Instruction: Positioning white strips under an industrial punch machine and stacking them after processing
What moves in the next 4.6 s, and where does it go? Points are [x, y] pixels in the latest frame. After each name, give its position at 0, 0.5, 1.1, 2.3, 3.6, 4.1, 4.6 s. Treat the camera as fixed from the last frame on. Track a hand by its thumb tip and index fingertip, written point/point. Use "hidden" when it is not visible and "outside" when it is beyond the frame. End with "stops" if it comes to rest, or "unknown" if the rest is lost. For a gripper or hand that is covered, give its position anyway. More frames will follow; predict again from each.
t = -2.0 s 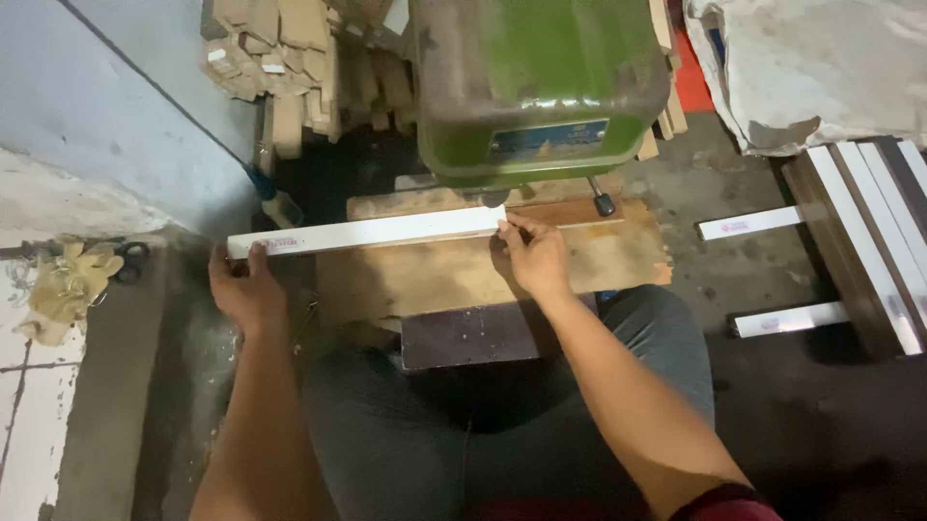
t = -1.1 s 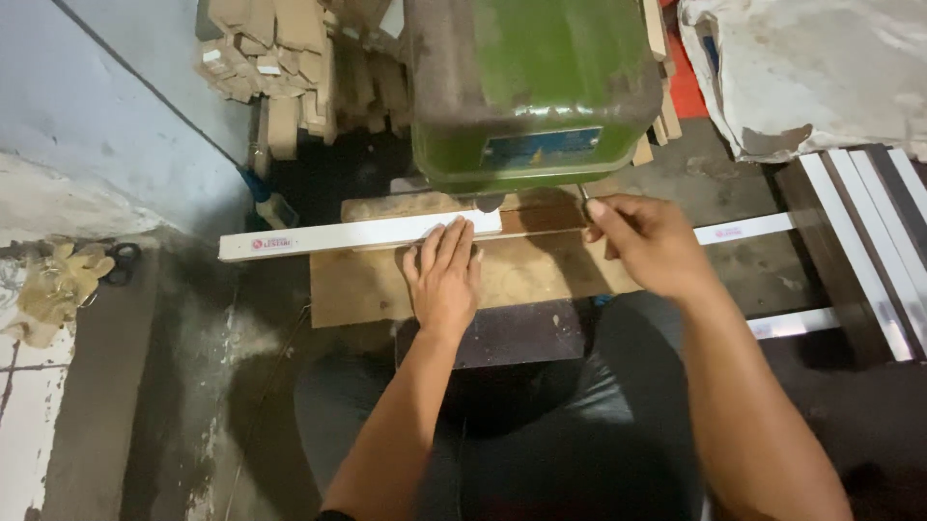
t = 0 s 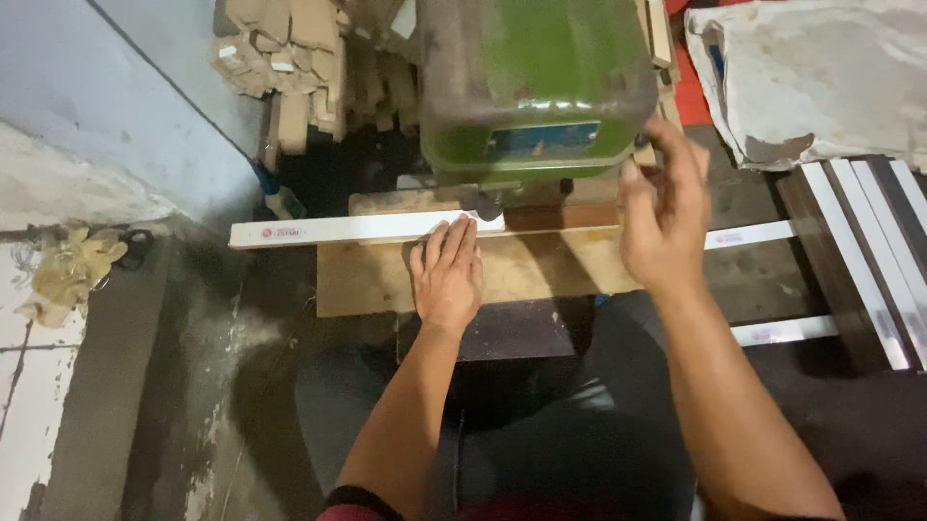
long white strip with red logo: [368, 227] [367, 227] [368, 227] [376, 224] [563, 216] stops
machine feed lever with black knobs: [634, 148] [621, 175] [647, 138] [598, 203] stops
left hand: [475, 252]/[474, 222] [474, 253]/[474, 220] [472, 253]/[474, 220] [280, 223]/[232, 212] [463, 224]/[461, 214] stops
right hand: [641, 171]/[649, 126] [623, 206]/[631, 168] [643, 128]/[642, 109] [524, 229]/[518, 225] [701, 200]/[704, 214] [649, 195]/[639, 193] [591, 201]/[611, 211]

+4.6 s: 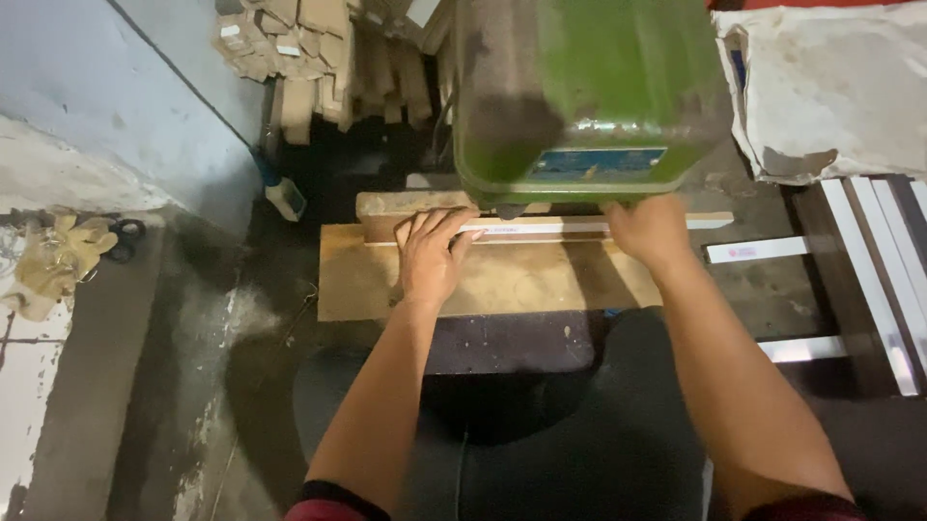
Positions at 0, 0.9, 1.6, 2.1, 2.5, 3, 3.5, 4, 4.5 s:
long white strip with red logo: [582, 224] [533, 228] [407, 221] [409, 225] [405, 225] [404, 225] [397, 222] [435, 262] [733, 334]
machine feed lever with black knobs: [623, 207] [620, 217] [620, 217] [620, 217] [618, 218] [631, 210] [625, 214] [644, 217] [644, 217]
left hand: [478, 232]/[477, 212] [446, 238]/[448, 222] [464, 238]/[464, 207] [488, 233]/[490, 217] [486, 231]/[489, 214] [487, 229]/[488, 214] [480, 232]/[489, 212] [482, 295]/[483, 285] outside
right hand: [611, 210]/[630, 220] [686, 237]/[685, 235] [533, 231]/[544, 222] [537, 229]/[550, 208] [627, 218]/[615, 224] [598, 198]/[607, 217] [665, 237]/[631, 219] [647, 356]/[640, 329] outside

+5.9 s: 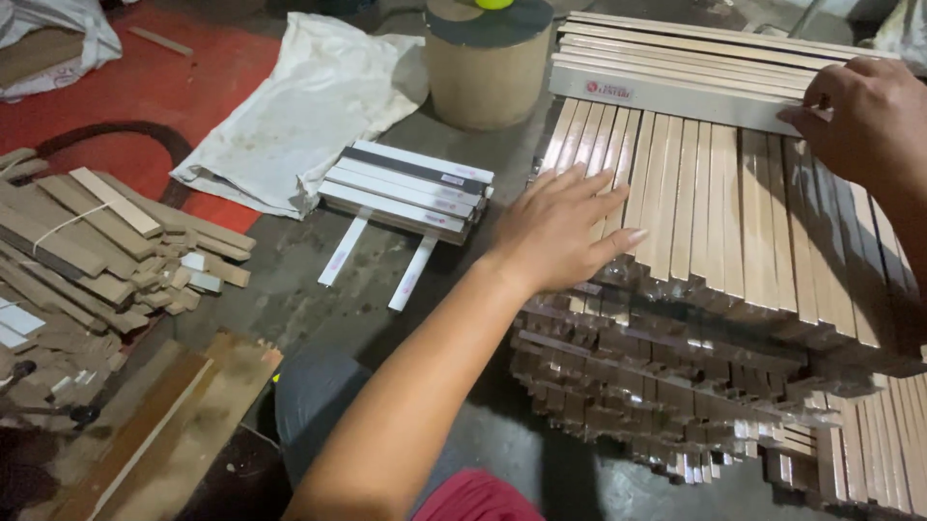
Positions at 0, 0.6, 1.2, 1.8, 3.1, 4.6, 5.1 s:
white strip with red logo: [391, 207] [391, 207] [391, 207] [387, 205] [360, 266] [199, 423] [125, 475]
small bundle of laminated strips: [388, 220] [388, 220] [388, 220] [385, 216] [351, 277] [140, 372] [140, 372]
left hand: [646, 233]/[631, 189] [588, 209]/[593, 176] [362, 276]/[365, 271] [353, 274]/[352, 272] [351, 287]/[347, 284] outside outside
right hand: [780, 111]/[814, 102] [671, 199]/[694, 181] [428, 263]/[427, 275] [450, 214]/[465, 234] [426, 286]/[450, 281] [258, 311]/[289, 280] [210, 360]/[213, 351]

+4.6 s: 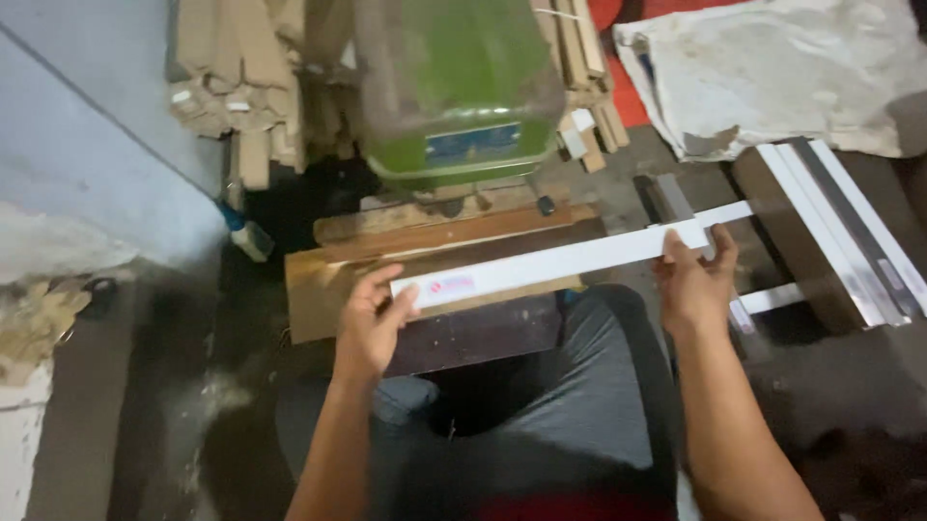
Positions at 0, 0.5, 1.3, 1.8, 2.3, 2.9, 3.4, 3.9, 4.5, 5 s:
white strip with red logo: [547, 265] [450, 230] [450, 227] [440, 226] [446, 221] [444, 229] stops
machine feed lever with black knobs: [542, 200] [542, 200] [542, 200] [539, 199] [542, 199] [558, 152] [557, 172] [559, 166] [567, 177] [548, 200]
left hand: [413, 291]/[401, 271] [328, 256]/[323, 255] [329, 256]/[314, 248] [436, 249]/[432, 230] [433, 242]/[434, 230] [433, 247]/[431, 234] [433, 244]/[428, 230] [433, 245]/[430, 231] [430, 242]/[430, 231] [425, 247]/[419, 228]
right hand: [673, 232]/[711, 229] [563, 215]/[570, 211] [572, 217]/[574, 213] [554, 192]/[547, 219] [499, 114]/[496, 112] [561, 141]/[552, 100] [562, 195]/[559, 169] [564, 179]/[557, 161] [560, 43]/[547, 43] [577, 206]/[575, 200]

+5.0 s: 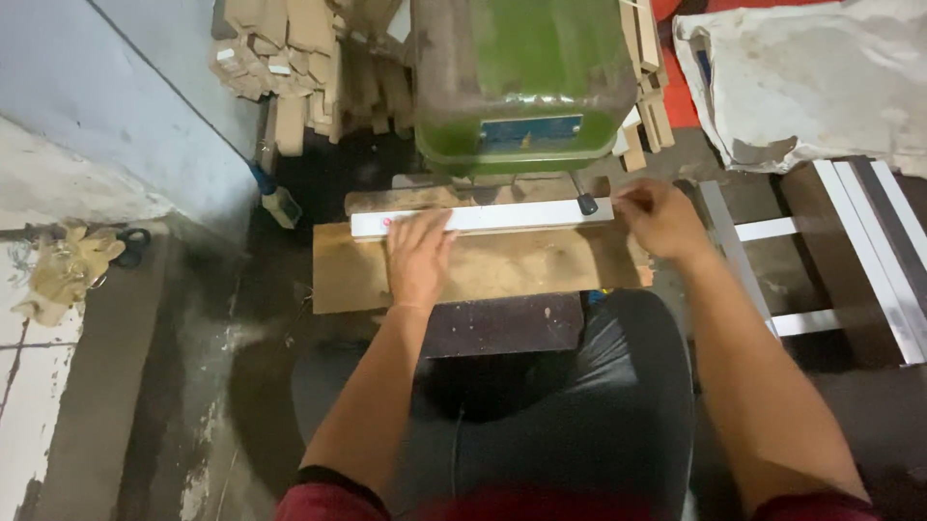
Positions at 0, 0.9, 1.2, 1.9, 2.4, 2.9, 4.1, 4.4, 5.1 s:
white strip with red logo: [482, 217] [540, 216] stops
machine feed lever with black knobs: [584, 198] [584, 198] [584, 198] [579, 193] [621, 169] [618, 143] [634, 125] [597, 187] [582, 194]
left hand: [456, 233]/[451, 213] [416, 229]/[409, 226] [416, 225]/[406, 222] [468, 244]/[466, 218] [459, 242]/[464, 216] [461, 240]/[465, 217] [467, 245]/[471, 218] [468, 243]/[473, 219] [407, 228]/[399, 215]
right hand: [617, 206]/[616, 200] [665, 219]/[663, 223] [667, 214]/[667, 215] [579, 206]/[576, 204] [572, 104]/[571, 87] [614, 156]/[610, 99] [635, 118]/[641, 97] [618, 48]/[590, 40] [680, 209]/[673, 223]

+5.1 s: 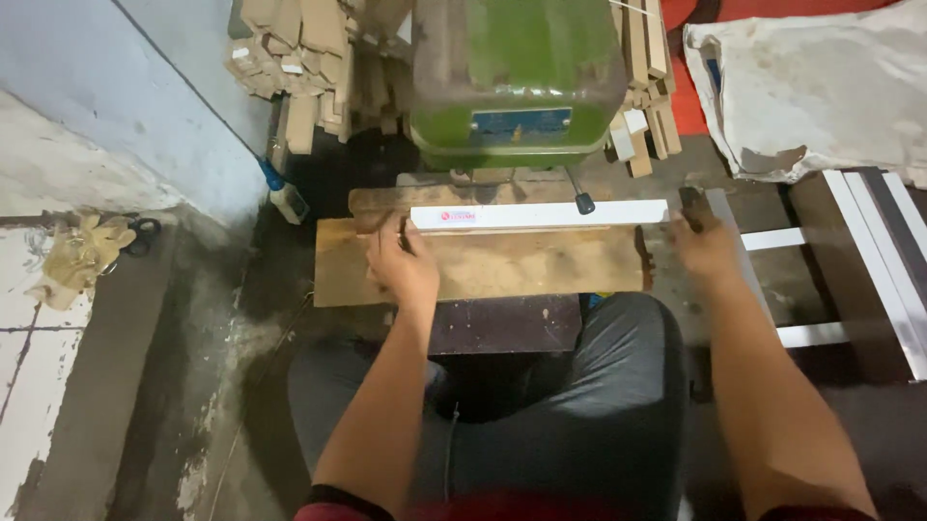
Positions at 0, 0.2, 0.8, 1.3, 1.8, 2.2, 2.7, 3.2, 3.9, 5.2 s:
white strip with red logo: [540, 214] [547, 218] [593, 214] [591, 211] [585, 212] [583, 210] [583, 212] stops
machine feed lever with black knobs: [582, 198] [582, 198] [582, 198] [582, 198] [579, 186] [603, 190] [618, 165] [607, 172] [606, 173] [584, 203]
left hand: [407, 228]/[399, 215] [416, 230]/[414, 224] [463, 216]/[466, 214] [462, 218]/[464, 215] [460, 218]/[456, 218] [461, 220]/[457, 216] stops
right hand: [681, 218]/[675, 232] [676, 212]/[675, 217] [717, 217]/[714, 219] [688, 192]/[688, 189] [556, 183]/[561, 205] [569, 90]/[570, 74] [615, 180]/[618, 152] [601, 199]/[605, 169] [599, 199]/[605, 166] [666, 195]/[657, 190]

